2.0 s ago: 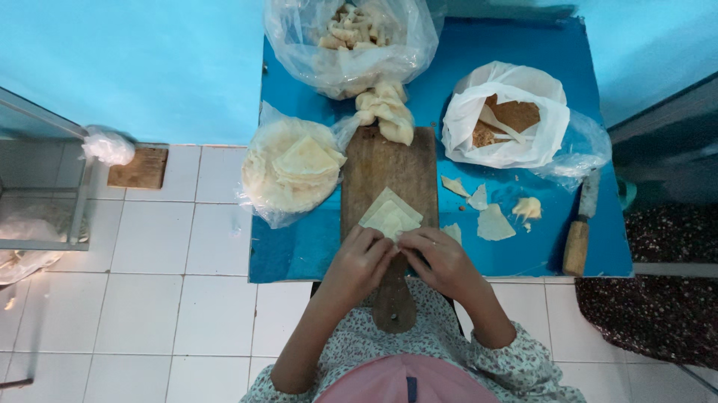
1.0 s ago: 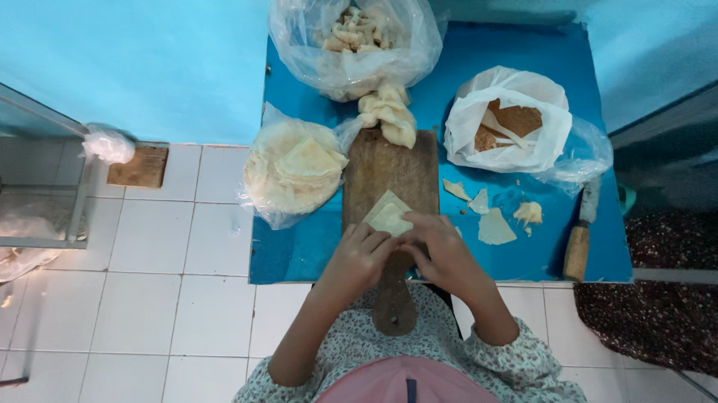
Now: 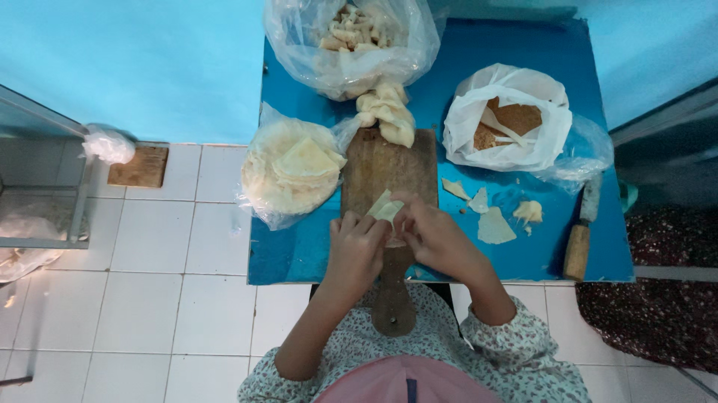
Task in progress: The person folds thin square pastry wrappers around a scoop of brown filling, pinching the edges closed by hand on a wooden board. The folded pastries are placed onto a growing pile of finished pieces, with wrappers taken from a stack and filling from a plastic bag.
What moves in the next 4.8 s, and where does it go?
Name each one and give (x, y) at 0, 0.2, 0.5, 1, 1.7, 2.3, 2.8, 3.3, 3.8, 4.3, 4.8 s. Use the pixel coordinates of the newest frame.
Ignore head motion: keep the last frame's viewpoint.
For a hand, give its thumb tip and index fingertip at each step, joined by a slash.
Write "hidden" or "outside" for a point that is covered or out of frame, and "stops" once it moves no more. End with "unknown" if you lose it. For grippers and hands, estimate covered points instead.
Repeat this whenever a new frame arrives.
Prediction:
torn wrapper scraps: (486, 216) (486, 216) (486, 216) (486, 216) (486, 216) (486, 216) (486, 216) (474, 210) (506, 223) (466, 238) (489, 230)
left hand: (381, 241)/(387, 233) (381, 238)/(385, 233) (384, 247)/(386, 240) (383, 235)/(384, 231) (381, 236)/(388, 224) (385, 227)/(388, 201) (397, 207)/(406, 196) (420, 111)/(429, 61) (399, 247)/(397, 215) (385, 255)/(381, 231) (381, 252)/(380, 230)
right hand: (405, 236)/(394, 198) (404, 237)/(395, 214) (404, 245)/(404, 227) (402, 234)/(399, 218) (399, 225)/(400, 212) (406, 213)/(429, 178) (464, 218)/(485, 192) (471, 209)/(477, 179) (501, 230)/(517, 201) (456, 246)/(469, 214) (484, 237)/(503, 203)

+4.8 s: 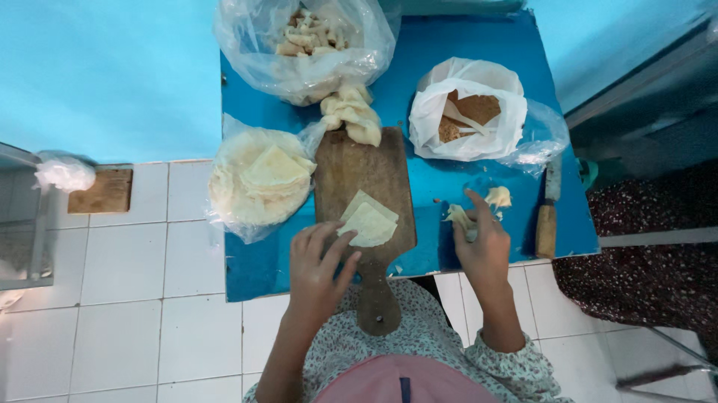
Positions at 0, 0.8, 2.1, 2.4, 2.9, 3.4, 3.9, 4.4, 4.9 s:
torn wrapper scraps: (461, 219) (394, 111) stops
white plastic spoon: (463, 119) (463, 119) (463, 105) (466, 112) (490, 120) (392, 222) (374, 231) (379, 238) (468, 111)
left hand: (356, 254)/(352, 232) (350, 263)/(345, 242) (357, 236)/(349, 235) (356, 236)/(351, 228) (352, 243)/(347, 223) (342, 239)/(328, 212) stops
right hand: (456, 227)/(471, 192) (404, 112)/(409, 53) (473, 102)/(489, 87) (474, 101)/(503, 90) (524, 117)/(558, 114) (423, 215)/(445, 205) (406, 244)/(421, 253) (414, 252)/(426, 260) (477, 106)/(490, 97)

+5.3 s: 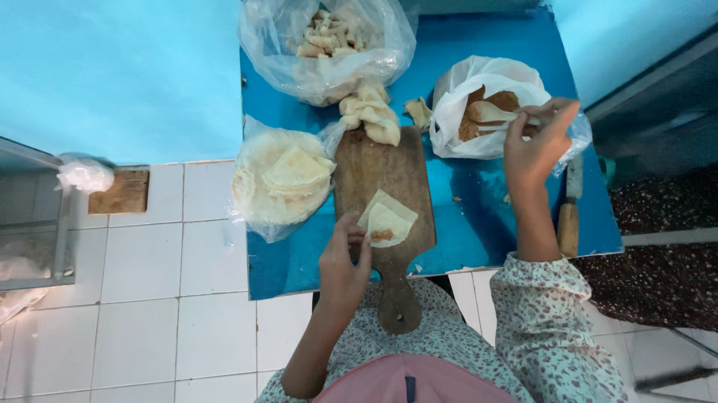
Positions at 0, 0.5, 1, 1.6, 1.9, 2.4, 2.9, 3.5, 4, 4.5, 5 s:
white plastic spoon: (495, 114) (504, 116) (509, 118) (408, 226) (407, 228) (456, 187) (486, 116) stops
left hand: (366, 238)/(355, 214) (369, 238)/(357, 214) (369, 240)/(358, 216) (365, 236)/(351, 212) (367, 234)/(354, 210) (367, 234)/(353, 212) (368, 240)/(355, 213) (375, 241)/(363, 214) (379, 245)/(365, 216) (384, 245)/(377, 219) (393, 246)/(398, 220)
right hand: (521, 103)/(547, 97) (531, 108)/(554, 100) (543, 112)/(567, 111) (444, 223)/(465, 222) (447, 236)/(462, 247) (489, 201)/(512, 207) (442, 204)/(462, 183) (413, 230)/(429, 202) (408, 245)/(433, 207) (399, 242)/(416, 227) (401, 237)/(421, 220)

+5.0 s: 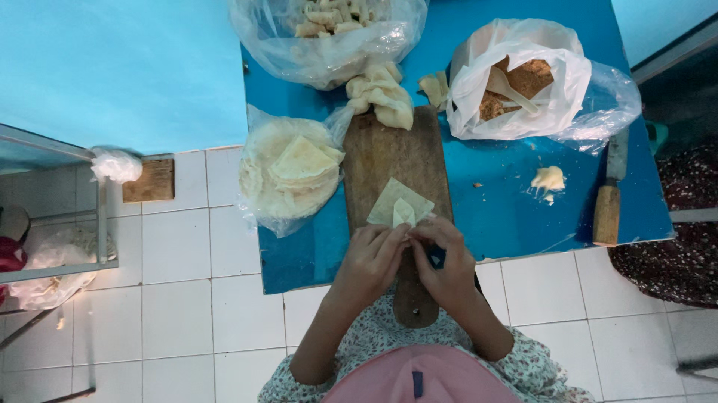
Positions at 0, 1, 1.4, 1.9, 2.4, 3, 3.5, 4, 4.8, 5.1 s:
thin pale pastry wrapper: (404, 217) (404, 215) (405, 215) (403, 214) (403, 213) (404, 212) (403, 206) (403, 203) (402, 196) (405, 195)
left hand: (402, 248)/(406, 222) (390, 253)/(402, 234) (396, 241)/(399, 229) (396, 236)/(400, 225) (394, 236)/(398, 224) (392, 235)/(400, 222) (396, 219)/(397, 214) (402, 219)/(401, 214) (399, 209)/(397, 197) (396, 217)/(390, 187)
right hand: (411, 237)/(432, 220) (415, 251)/(429, 212) (413, 244)/(413, 229) (411, 231)/(411, 182) (413, 229)/(417, 217) (415, 230)/(417, 194) (418, 217)/(411, 179) (413, 219)/(410, 195) (416, 207)/(409, 189) (417, 198)/(428, 173)

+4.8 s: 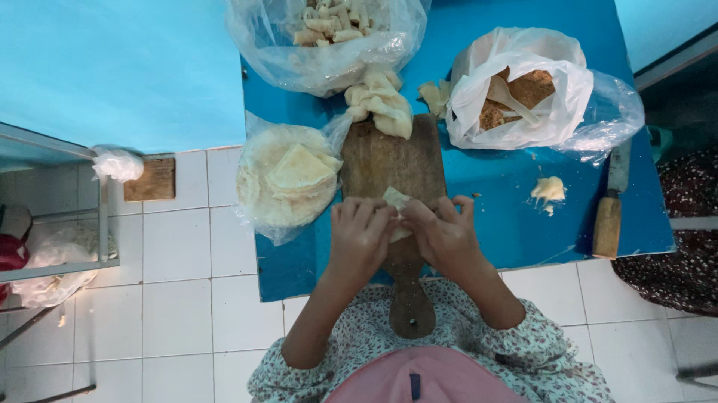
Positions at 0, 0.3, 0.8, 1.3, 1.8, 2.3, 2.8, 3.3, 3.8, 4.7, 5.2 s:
thin pale pastry wrapper: (398, 209) (402, 209) (419, 255) (421, 255) hidden hidden hidden hidden hidden hidden hidden
white plastic spoon: (510, 101) (510, 101) (510, 101) (510, 101) (510, 101) (512, 99) (534, 89) (529, 109) (532, 114) (452, 202) (407, 245)
left hand: (394, 224)/(392, 212) (392, 232)/(386, 202) (417, 262)/(422, 251) (429, 265)/(433, 250) (388, 135)/(385, 131) (401, 163)/(398, 129) (396, 265)/(372, 240) (392, 246)/(380, 221) (384, 256)/(370, 229) (368, 260)/(353, 229) (362, 256)/(346, 228)
right hand: (412, 222)/(406, 204) (413, 213)/(424, 190) (425, 247)/(426, 193) (437, 266)/(453, 210) (492, 228)/(501, 194) (535, 125)/(545, 109) (559, 117)/(567, 96) (561, 118)/(595, 95) (587, 126)/(629, 101) (493, 205)/(509, 182) (451, 262)/(452, 267)

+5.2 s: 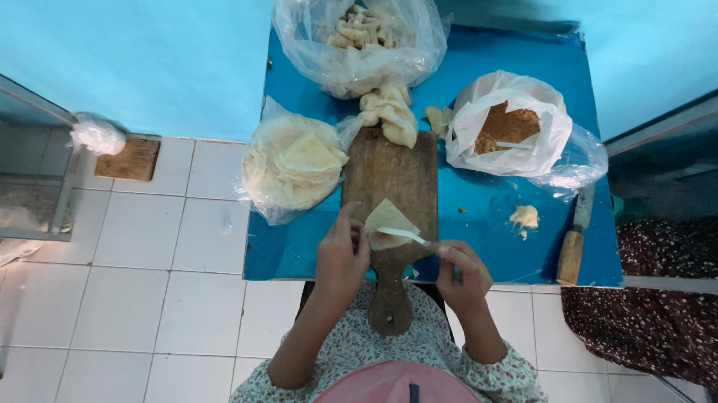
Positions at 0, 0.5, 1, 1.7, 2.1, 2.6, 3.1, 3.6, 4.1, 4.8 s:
white plastic spoon: (403, 234) (530, 150) (511, 130) (432, 210) (398, 232) (527, 158) (495, 132) stops
left hand: (364, 232)/(355, 203) (368, 231)/(357, 203) (365, 234)/(354, 203) (364, 235)/(352, 204) (363, 233)/(353, 204) (366, 234)/(354, 205) (365, 236)/(355, 205) (365, 235)/(356, 203) (368, 235)/(363, 205) (377, 235)/(378, 209)
right hand: (444, 248)/(447, 248) (558, 171)/(572, 173) (532, 126)/(549, 109) (469, 209)/(487, 194) (432, 254)/(429, 256) (558, 186)/(570, 189) (424, 224)/(438, 208) (405, 236)/(429, 204) (388, 234)/(413, 213) (385, 238)/(402, 222)

